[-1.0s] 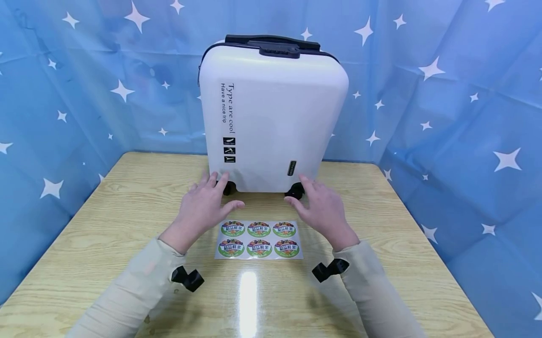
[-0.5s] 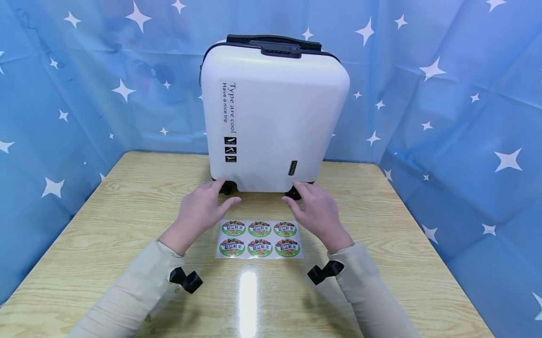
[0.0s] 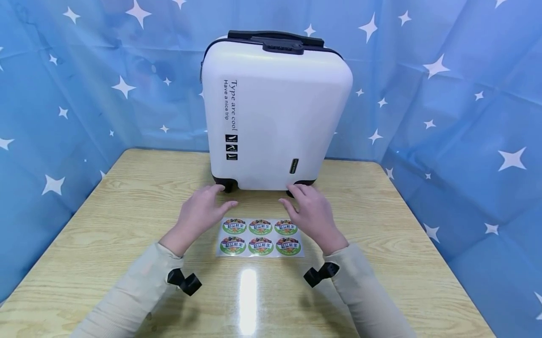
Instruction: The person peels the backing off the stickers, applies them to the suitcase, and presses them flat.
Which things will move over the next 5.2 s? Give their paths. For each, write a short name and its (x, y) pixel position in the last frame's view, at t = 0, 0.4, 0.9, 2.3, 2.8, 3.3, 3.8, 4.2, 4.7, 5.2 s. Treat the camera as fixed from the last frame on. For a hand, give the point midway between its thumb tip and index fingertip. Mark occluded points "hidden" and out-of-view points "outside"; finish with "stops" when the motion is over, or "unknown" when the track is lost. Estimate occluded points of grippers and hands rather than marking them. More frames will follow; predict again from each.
left hand: (236, 196) (235, 202) (233, 209) (228, 220) (229, 220) (231, 223) (231, 227) (232, 227) (238, 222) (242, 217)
right hand: (290, 194) (286, 198) (280, 203) (265, 219) (262, 223) stops

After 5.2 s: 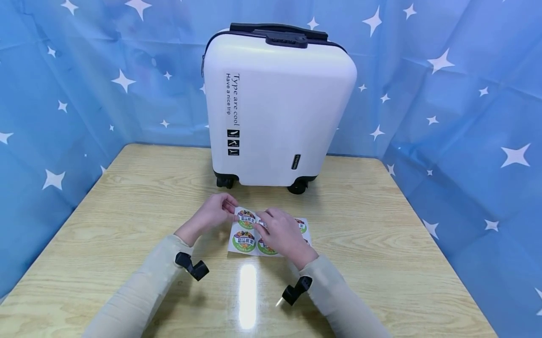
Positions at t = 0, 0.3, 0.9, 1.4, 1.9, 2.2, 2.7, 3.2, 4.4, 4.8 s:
colorful oval fruit sticker: (246, 219) (248, 218) (251, 215) (254, 216) (256, 217) (257, 218) (257, 217) (257, 217) (262, 217) (264, 216)
left hand: (244, 213) (246, 211) (251, 209) (256, 209) (259, 210) (260, 211) (262, 211) (261, 211) (257, 210) (255, 211)
right hand: (261, 221) (259, 221) (257, 220) (257, 220) (259, 220) (260, 220) (260, 219) (261, 220) (270, 218) (275, 218)

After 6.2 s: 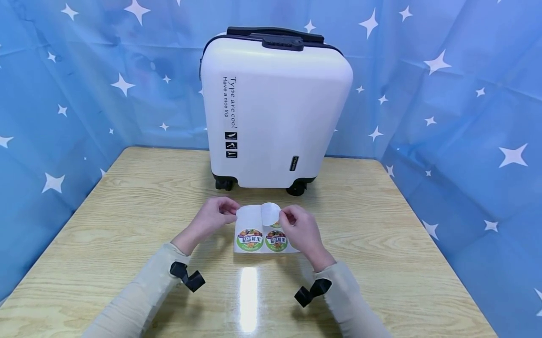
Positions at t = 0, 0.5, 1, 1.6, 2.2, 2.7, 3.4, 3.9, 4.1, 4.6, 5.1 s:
white backing sheet of oval stickers: (274, 230) (269, 238) stops
colorful oval fruit sticker: (270, 214) (271, 211) (272, 209) (272, 205) (272, 202) (271, 200) (267, 198) (264, 199) stops
left hand: (244, 214) (241, 216) (239, 217) (244, 211) (253, 200) (259, 195) (265, 193) stops
right hand: (288, 215) (289, 214) (290, 212) (290, 209) (290, 206) (290, 205) (284, 205) (275, 209) (274, 211) (271, 212) (280, 203)

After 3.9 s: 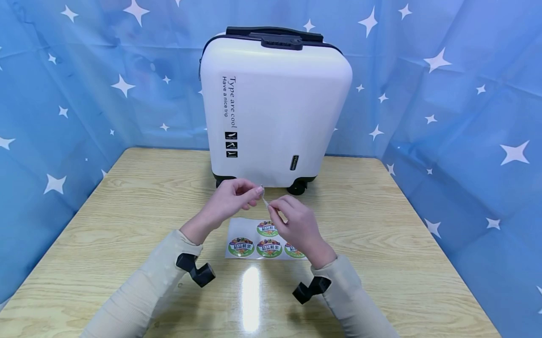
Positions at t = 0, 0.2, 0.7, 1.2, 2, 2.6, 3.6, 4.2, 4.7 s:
colorful oval fruit sticker: (264, 198) (264, 195) (266, 194) (263, 195) (263, 203) (264, 201) (264, 186) (263, 174) (261, 167)
left hand: (267, 192) (267, 192) (264, 193) (264, 192) (265, 202) (264, 201) (258, 183) (256, 171) (254, 164)
right hand: (276, 209) (274, 210) (271, 211) (280, 202) (283, 200) (282, 202) (284, 189) (284, 178) (284, 169)

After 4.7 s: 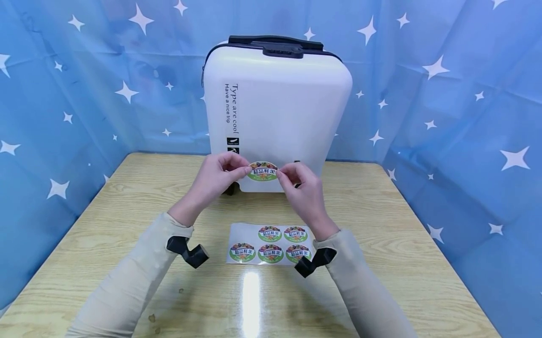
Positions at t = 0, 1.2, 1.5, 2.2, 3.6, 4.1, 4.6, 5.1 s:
colorful oval fruit sticker: (263, 172) (262, 153) (262, 150) (262, 140) (260, 115) (260, 107) (259, 101) (258, 99)
left hand: (255, 169) (254, 149) (255, 146) (254, 136) (253, 109) (252, 99) (252, 95) (251, 93)
right hand: (285, 173) (284, 156) (285, 152) (284, 141) (283, 117) (281, 108) (279, 101) (278, 100)

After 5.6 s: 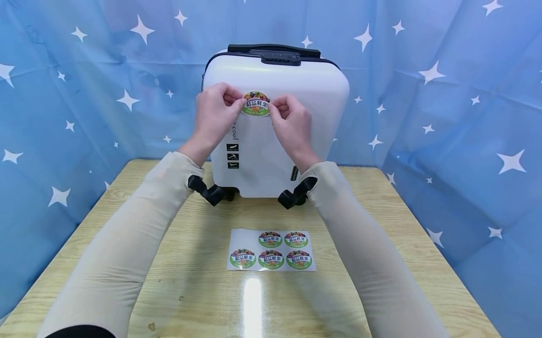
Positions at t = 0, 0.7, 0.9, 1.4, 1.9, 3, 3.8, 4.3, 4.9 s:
left hand: (249, 98) (248, 96) (248, 98) (245, 99) (248, 104) (245, 117) (247, 120) (244, 116) (251, 111)
right hand: (276, 104) (277, 103) (278, 103) (278, 104) (274, 103) (275, 121) (278, 121) (278, 115) (275, 111)

